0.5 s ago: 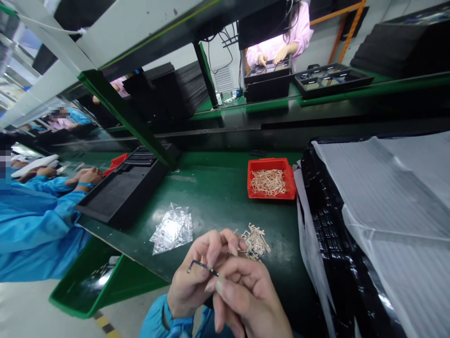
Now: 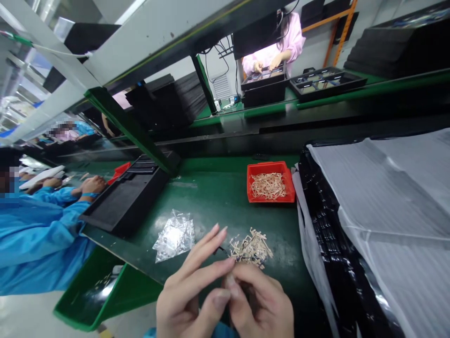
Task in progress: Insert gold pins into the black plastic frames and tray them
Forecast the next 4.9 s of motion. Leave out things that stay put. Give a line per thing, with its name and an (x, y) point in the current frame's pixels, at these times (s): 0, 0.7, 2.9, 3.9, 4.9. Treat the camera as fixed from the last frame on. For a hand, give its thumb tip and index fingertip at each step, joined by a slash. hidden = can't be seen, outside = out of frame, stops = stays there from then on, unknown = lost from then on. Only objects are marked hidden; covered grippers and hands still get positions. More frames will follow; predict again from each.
thin black and gold pin strip: (224, 252) (226, 240) (279, 273) (249, 251) (257, 252)
black plastic frame: hidden outside (230, 238) (232, 257) (242, 255)
left hand: (223, 287)/(235, 264) (79, 249)/(91, 259) (229, 245)/(227, 243) (228, 268)/(227, 254) (230, 261)/(237, 254)
right hand: (224, 282)/(219, 299) (236, 261)/(223, 252) (290, 302)/(285, 306) (240, 248)/(240, 257) (249, 245)/(248, 260)

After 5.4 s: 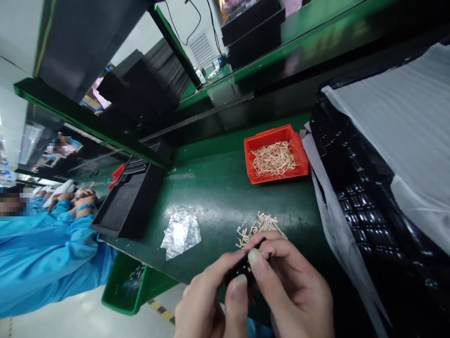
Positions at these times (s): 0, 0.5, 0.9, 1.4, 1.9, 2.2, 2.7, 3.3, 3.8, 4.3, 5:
black plastic frame: (245, 265) (246, 266) (249, 271) (243, 270) (238, 269) (237, 268) (234, 268) (217, 276) (215, 283) (220, 284) (214, 289)
left hand: (234, 271)/(239, 260) (239, 269)/(242, 258) (241, 272)/(245, 260) (226, 264)/(240, 260) (219, 260)/(236, 259) (216, 253)/(232, 260) (217, 251)/(233, 261) (188, 254)/(204, 274) (179, 267)/(206, 271) (194, 263)/(215, 276) (194, 267)/(210, 290)
right hand: (255, 250)/(255, 266) (256, 250)/(257, 267) (256, 253)/(257, 266) (251, 257)/(252, 270) (252, 261)/(243, 269) (249, 260)/(240, 268) (248, 260)/(237, 267) (236, 270)/(230, 295) (243, 270)/(240, 297) (244, 274)/(243, 304) (240, 279)/(234, 312)

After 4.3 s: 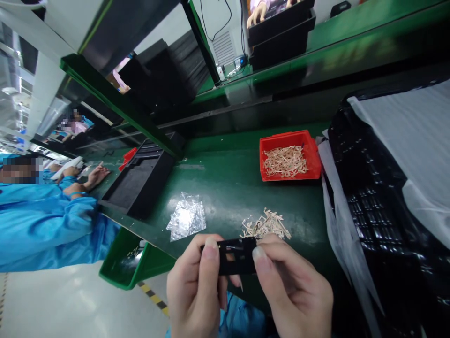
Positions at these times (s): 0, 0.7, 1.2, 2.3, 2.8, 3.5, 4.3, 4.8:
black plastic frame: (233, 256) (228, 259) (214, 263) (222, 306) (248, 287) (249, 290) (238, 327) outside
left hand: (212, 235)/(227, 251) (213, 238)/(222, 261) (228, 249)/(218, 266) (209, 297)/(228, 301) (238, 297)/(252, 289) (231, 307)/(247, 297) (240, 332)/(252, 305) unknown
right hand: (257, 250)/(252, 276) (253, 253)/(245, 279) (243, 272)/(240, 297) (238, 290)/(229, 294) (264, 283)/(254, 288) (269, 280)/(256, 313) (292, 327)/(274, 319) outside

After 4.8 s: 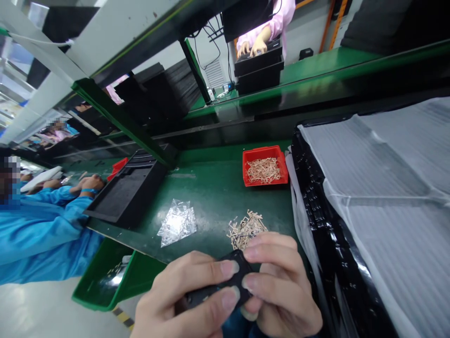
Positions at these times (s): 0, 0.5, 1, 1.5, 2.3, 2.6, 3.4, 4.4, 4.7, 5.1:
black plastic frame: (221, 284) (242, 282) (229, 276) (193, 163) hidden hidden hidden hidden hidden hidden
thin black and gold pin strip: hidden hidden hidden hidden hidden (248, 215) (234, 226) (218, 238) (216, 248) (215, 252)
left hand: (249, 324)/(249, 293) (239, 305)/(245, 287) (209, 277)/(224, 279) (197, 155)/(199, 159) (252, 212)/(250, 207) (255, 209)/(253, 206) (224, 227)/(235, 214) (207, 239)/(222, 245) (206, 241)/(224, 245) (201, 252)/(217, 257)
right hand: (266, 287)/(247, 289) (260, 271)/(249, 303) (253, 261)/(248, 294) (230, 231)/(226, 226) (190, 306)/(202, 298) (184, 312)/(206, 285) (241, 229)/(229, 241) (217, 250)/(212, 254) (220, 255)/(215, 267) (216, 260)/(216, 277)

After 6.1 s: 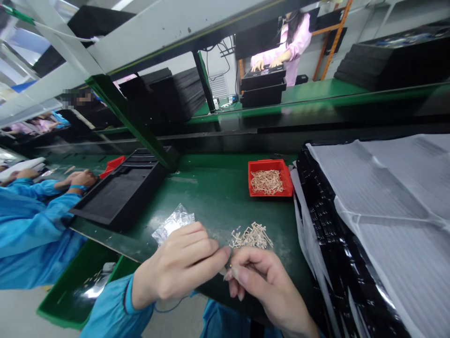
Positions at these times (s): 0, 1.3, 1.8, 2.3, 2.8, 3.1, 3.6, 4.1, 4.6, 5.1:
thin black and gold pin strip: (229, 266) (239, 239) hidden hidden hidden (279, 237) (270, 237) (273, 236) (272, 238) hidden
black plastic frame: outside outside outside outside (264, 185) (245, 241) (247, 241) (247, 243) (250, 243) (243, 244)
left hand: (219, 260)/(229, 258) (212, 260)/(235, 141) (442, 142)/(375, 162) outside (273, 186)/(266, 177) (244, 241)/(246, 232) (246, 245)/(250, 231) (246, 248)/(250, 234) (248, 244)/(256, 236) (233, 232)/(238, 242)
right hand: (233, 268)/(229, 283) (258, 227)/(229, 232) (273, 290)/(260, 258) unknown

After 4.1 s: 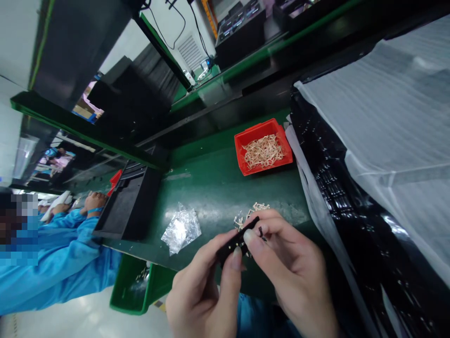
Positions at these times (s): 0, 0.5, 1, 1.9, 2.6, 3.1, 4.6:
black plastic frame: (237, 241) (240, 241) (233, 242) (219, 264) (225, 265) stops
left hand: (233, 250)/(232, 236) (234, 247)/(238, 238) (214, 237)/(225, 244) (194, 238)/(207, 255) (201, 252)/(215, 254) (207, 247)/(214, 249) (199, 245)/(215, 248)
right hand: (248, 232)/(252, 244) (250, 236)/(251, 245) (244, 240)/(246, 249) (246, 250)/(246, 263) (252, 251)/(247, 270) (252, 252)/(248, 269) (254, 247)/(249, 270)

